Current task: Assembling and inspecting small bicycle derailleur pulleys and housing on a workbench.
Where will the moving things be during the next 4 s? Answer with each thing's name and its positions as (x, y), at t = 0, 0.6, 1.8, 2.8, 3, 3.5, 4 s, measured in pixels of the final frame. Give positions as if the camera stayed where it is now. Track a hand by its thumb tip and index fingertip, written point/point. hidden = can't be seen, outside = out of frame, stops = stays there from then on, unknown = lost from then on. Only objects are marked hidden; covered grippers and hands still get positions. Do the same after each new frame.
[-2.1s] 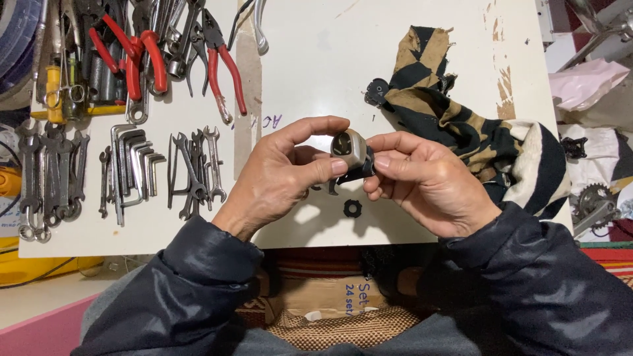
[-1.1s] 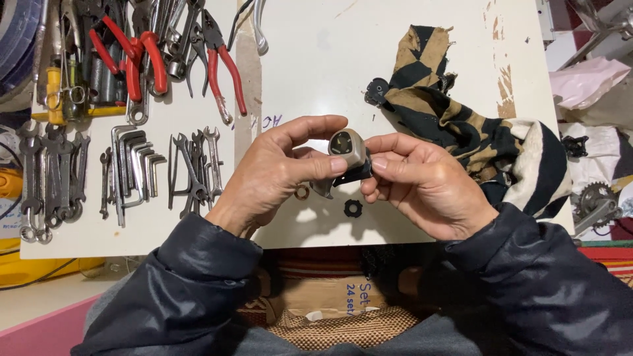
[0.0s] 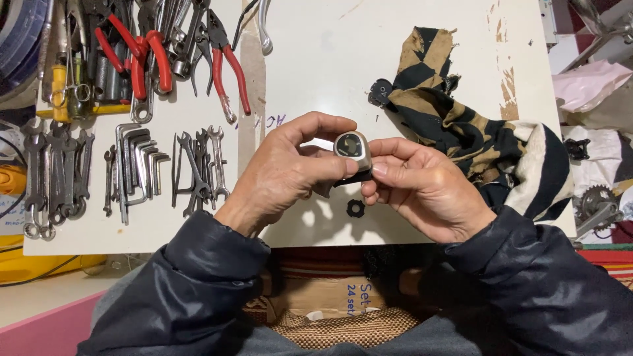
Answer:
black plastic mechanism with ribbed disc: (359, 176) (362, 176) hidden (373, 176) hidden hidden hidden
left hand: (349, 169)/(354, 131) (352, 161)/(358, 132) (342, 151)/(349, 128) (360, 174)/(364, 123) (361, 176)/(362, 126) (362, 177)/(361, 127) (362, 182)/(362, 130)
right hand: (379, 169)/(361, 151) (381, 160)/(363, 148) (377, 165)/(362, 150) (385, 168)/(367, 137) (382, 171)/(365, 138) (383, 172)/(370, 141) (383, 176)/(370, 146)

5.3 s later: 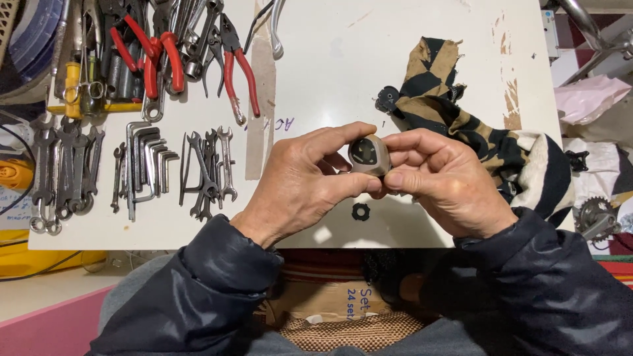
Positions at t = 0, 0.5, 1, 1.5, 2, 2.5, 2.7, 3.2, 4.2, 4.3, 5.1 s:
silver metal housing with round dark window: (367, 156) (368, 156) (365, 145) (347, 119) (320, 133) (318, 136) (318, 136) (337, 126) (370, 143) (370, 143) (341, 135)
black plastic mechanism with ribbed disc: (382, 184) (385, 180) (385, 159) (370, 181) (377, 176) (375, 176) (376, 176) (378, 170) (383, 173) (383, 173) (374, 168)
left hand: (374, 189)/(374, 130) (373, 188)/(373, 132) (368, 177)/(368, 117) (351, 146)/(336, 100) (311, 132)/(326, 105) (312, 140)/(328, 112) (312, 144)/(326, 111) (329, 135)/(338, 103) (365, 170)/(355, 95) (366, 171)/(359, 101) (323, 133)/(339, 112)
right hand: (395, 179)/(382, 146) (394, 180)/(379, 150) (395, 171)/(380, 142) (400, 185)/(364, 145) (408, 178)/(375, 145) (407, 180)/(374, 148) (407, 180)/(374, 148) (407, 175)/(378, 144) (407, 174)/(381, 137) (406, 175)/(380, 137) (405, 177)/(374, 136)

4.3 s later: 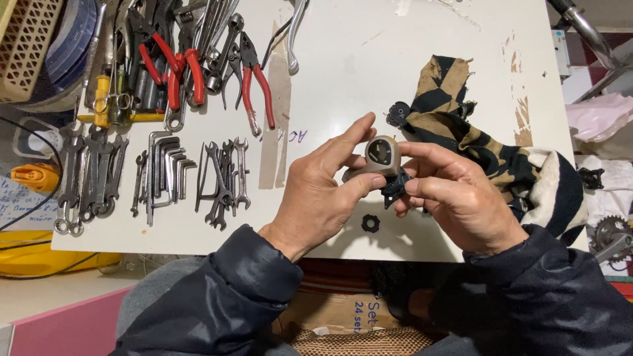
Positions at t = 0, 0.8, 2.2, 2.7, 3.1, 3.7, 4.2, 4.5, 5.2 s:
silver metal housing with round dark window: (381, 157) (352, 148) (346, 148) (357, 142) (364, 149) (366, 153) (372, 155) (373, 156) (378, 163)
left hand: (377, 184)/(371, 117) (336, 147)/(351, 126) (334, 153)/(350, 128) (352, 164)/(353, 115) (355, 174)/(353, 107) (357, 179)/(361, 114) (363, 180)/(369, 125) (364, 182)/(370, 125) (369, 191)/(375, 127)

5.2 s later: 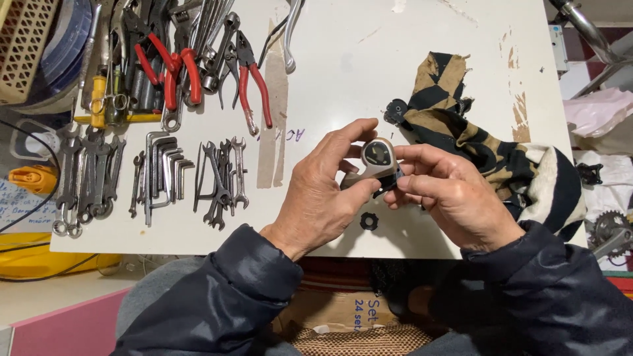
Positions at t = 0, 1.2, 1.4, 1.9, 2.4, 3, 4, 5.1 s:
silver metal housing with round dark window: (377, 159) (368, 142) (372, 144) (373, 144) (373, 143) (374, 145) (368, 140) (379, 154)
black plastic mechanism with ribbed disc: (389, 180) (373, 212) (374, 213) (370, 212) (372, 207) (373, 207) (375, 185) (384, 179)
left hand: (369, 187)/(374, 123) (363, 171)/(362, 113) (366, 172)/(366, 114) (368, 172)/(369, 113) (370, 171)/(368, 113) (370, 172)/(369, 115) (365, 171)/(359, 112) (371, 180)/(373, 124)
right hand: (406, 184)/(385, 155) (402, 210)/(362, 161) (406, 214)/(363, 160) (401, 213)/(361, 159) (402, 210)/(363, 157) (402, 209)/(363, 157) (401, 193)/(374, 158) (402, 178)/(382, 150)

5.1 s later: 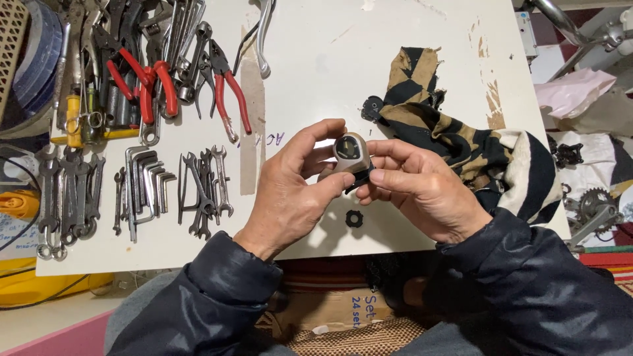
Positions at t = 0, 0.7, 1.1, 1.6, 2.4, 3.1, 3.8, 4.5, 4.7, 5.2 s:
left hand: (345, 181)/(342, 125) (342, 180)/(346, 128) (346, 182)/(347, 130) (341, 181)/(350, 136) (346, 179)/(346, 134) (336, 169)/(341, 142) (336, 169)/(342, 144) (344, 179)/(346, 137) stops

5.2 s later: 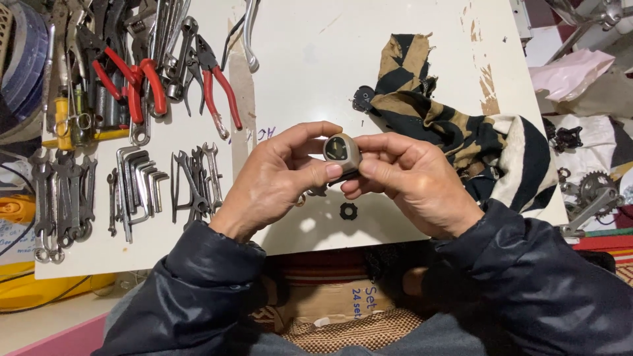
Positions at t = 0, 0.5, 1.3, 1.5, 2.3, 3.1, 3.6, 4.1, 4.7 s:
black plastic mechanism with ribbed disc: (348, 175) (351, 172) (355, 167) (357, 159) (358, 157) (355, 161) (352, 165) (354, 165) (359, 159)
left hand: (336, 174)/(340, 131) (344, 182)/(347, 145) (338, 172)/(342, 126) (340, 174)/(342, 123) (339, 173)/(343, 124) (339, 169)/(343, 124) (335, 156)/(343, 135) (336, 157)/(343, 132) (337, 152)/(344, 127)
right hand: (367, 166)/(349, 146) (359, 163)/(348, 156) (368, 168)/(353, 139) (365, 171)/(350, 136) (365, 174)/(355, 144) (369, 168)/(356, 139) (370, 157)/(355, 143) (370, 156)/(355, 141) (363, 173)/(355, 130)

